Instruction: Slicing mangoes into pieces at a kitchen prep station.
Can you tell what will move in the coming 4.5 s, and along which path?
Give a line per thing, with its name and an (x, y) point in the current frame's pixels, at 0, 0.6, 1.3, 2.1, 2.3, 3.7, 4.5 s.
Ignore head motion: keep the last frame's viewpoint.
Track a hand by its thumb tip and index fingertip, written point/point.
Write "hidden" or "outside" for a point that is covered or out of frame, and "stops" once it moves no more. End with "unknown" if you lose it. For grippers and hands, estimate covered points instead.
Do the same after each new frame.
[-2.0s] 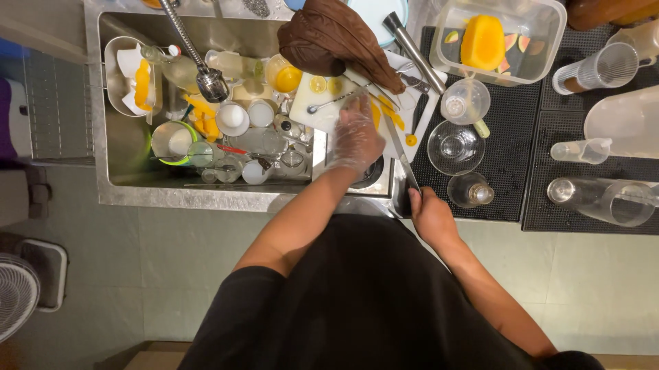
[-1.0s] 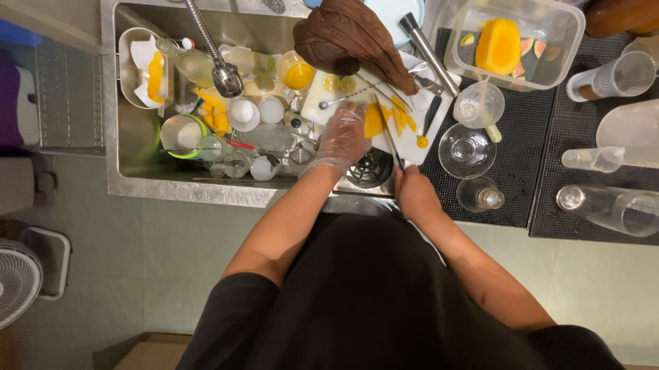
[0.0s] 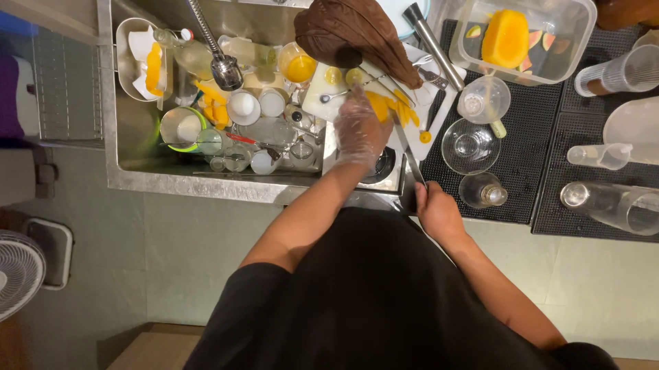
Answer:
steel cleaver with wooden handle: (409, 156) (399, 142) (399, 146) (405, 145) (403, 144) (399, 133) (393, 130)
left hand: (391, 121)/(352, 80) (361, 122)/(360, 92) (369, 123)/(359, 88) (368, 118)/(355, 84) (367, 117)/(356, 84) (358, 119)/(353, 83) (371, 128)/(358, 90)
right hand: (417, 184)/(424, 194) (409, 173)/(417, 183) (409, 177)/(419, 186) (418, 176)/(428, 183) (414, 176)/(422, 180) (410, 167)/(419, 176) (404, 166)/(413, 173)

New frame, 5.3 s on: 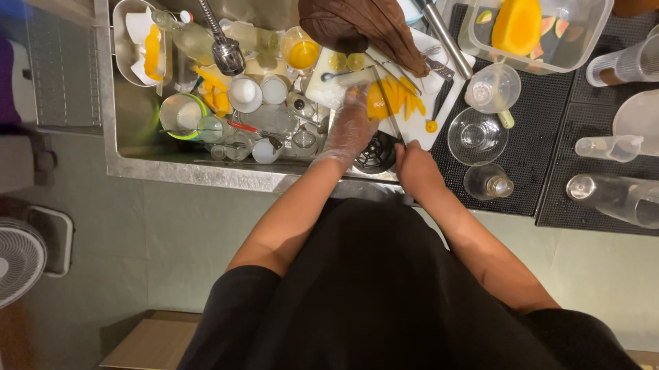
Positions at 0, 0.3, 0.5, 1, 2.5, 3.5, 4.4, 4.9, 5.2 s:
steel cleaver with wooden handle: (390, 113) (404, 143) (406, 135) (390, 127) (429, 168) (412, 148) (417, 124) (414, 132) (403, 130)
peeled mango piece: (379, 101) (376, 98) (378, 100) (378, 100) (393, 111) (387, 115) (381, 113) (379, 98) (377, 92)
left hand: (378, 119)/(366, 81) (374, 116)/(362, 78) (372, 117)/(365, 82) (370, 117)/(361, 89) (385, 103)/(402, 98) (381, 102)/(384, 93) (362, 121)/(373, 93) (368, 108)/(364, 88) (373, 109)/(361, 75)
right hand: (397, 146)/(408, 155) (415, 180)/(425, 187) (419, 175)/(428, 181) (400, 165)/(412, 174) (443, 209)/(452, 212) (420, 184)/(430, 191) (425, 157)/(439, 168) (423, 166)/(435, 174) (409, 164)/(419, 170)

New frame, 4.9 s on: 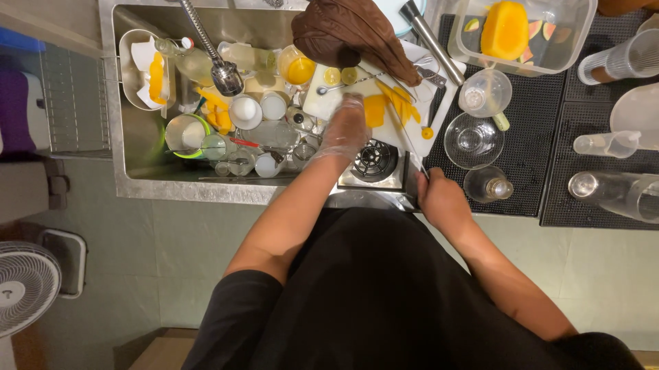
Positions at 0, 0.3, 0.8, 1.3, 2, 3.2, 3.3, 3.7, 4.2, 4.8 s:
steel cleaver with wooden handle: (408, 142) (397, 140) (399, 139) (391, 130) (387, 131) (385, 127) (386, 134) (387, 137) (381, 135) (379, 125)
left hand: (363, 120)/(359, 102) (368, 121)/(355, 89) (361, 122)/(358, 87) stops
right hand: (419, 175)/(432, 182) (405, 173)/(416, 179) (407, 174)/(415, 183) (396, 169)/(407, 177) (392, 171)/(401, 173) (389, 163)/(399, 170) (390, 171)/(401, 178) (394, 174)/(404, 182) (386, 172)/(397, 177) (384, 162)/(395, 170)

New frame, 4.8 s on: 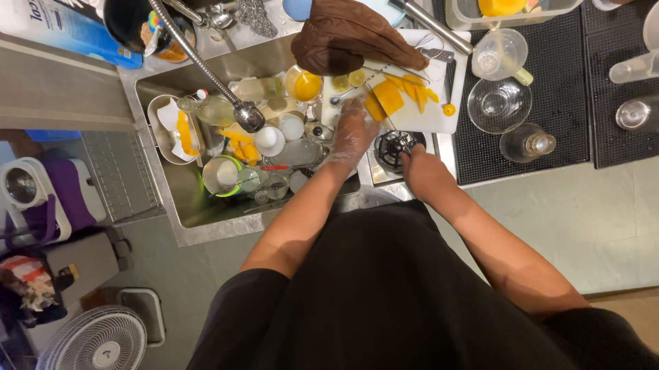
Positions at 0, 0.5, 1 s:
steel cleaver with wooden handle: (390, 121) (410, 153) (461, 143)
left hand: (378, 123)/(365, 95) (371, 123)/(370, 101) (366, 140)/(362, 120)
right hand: (403, 156)/(416, 162) (424, 184)/(438, 186) (471, 178)/(487, 169)

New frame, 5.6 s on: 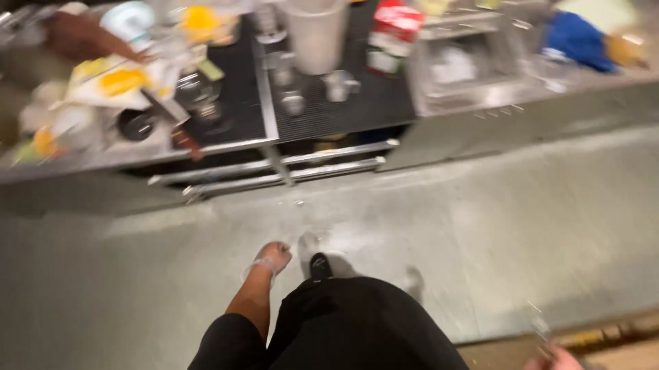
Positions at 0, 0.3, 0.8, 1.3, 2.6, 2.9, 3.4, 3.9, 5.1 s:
steel cleaver with wooden handle: (170, 115) (170, 115) (170, 115) (170, 115) (167, 72) (158, 64) (157, 58) (209, 78) (270, 110)
peeled mango piece: (122, 81) (122, 81) (122, 81) (122, 81) (142, 15) (149, 19) (145, 13) (211, 34) (267, 79)
small clear glass saucer: (539, 327) (333, 204) (258, 84) (252, 49) stops
left hand: (288, 255)/(288, 249) (211, 260)/(208, 258) (136, 264)/(134, 270) (87, 8)/outside (115, 6)/outside (109, 2)/outside outside (155, 0)/outside (249, 52)/(257, 51)
right hand: (512, 330)/(519, 322) (345, 211)/(347, 204) (249, 98)/(251, 93) (177, 81)/(181, 69) (142, 71)/(142, 80) (132, 60)/(130, 66) (132, 54)/(130, 59) (179, 70)/(177, 78) (253, 99)/(258, 111)

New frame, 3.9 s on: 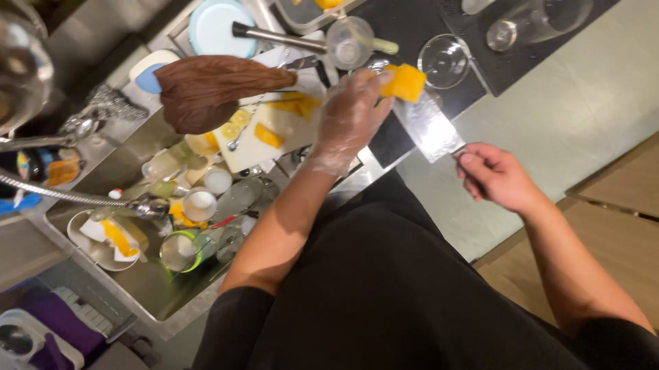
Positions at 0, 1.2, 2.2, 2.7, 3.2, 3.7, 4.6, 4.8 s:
steel cleaver with wooden handle: (432, 132) (517, 115) (513, 120) (515, 123) (527, 132) (527, 115) (516, 122) (516, 121)
peeled mango piece: (404, 82) (471, 78) (475, 80) (472, 83) (471, 80) (466, 72) (463, 82) (466, 79)
left hand: (390, 102)/(385, 75) (473, 70)/(480, 60) (491, 76)/(488, 60) (481, 72)/(489, 62) (480, 66)/(489, 62) (454, 62)/(476, 42) (466, 70)/(477, 67) (470, 70)/(488, 59)
right hand: (463, 159)/(457, 167) (573, 128)/(565, 134) (568, 135)/(561, 141) (574, 140)/(566, 146) (586, 151)/(577, 158) (584, 138)/(581, 139) (571, 142)/(572, 140) (571, 141)/(571, 140)

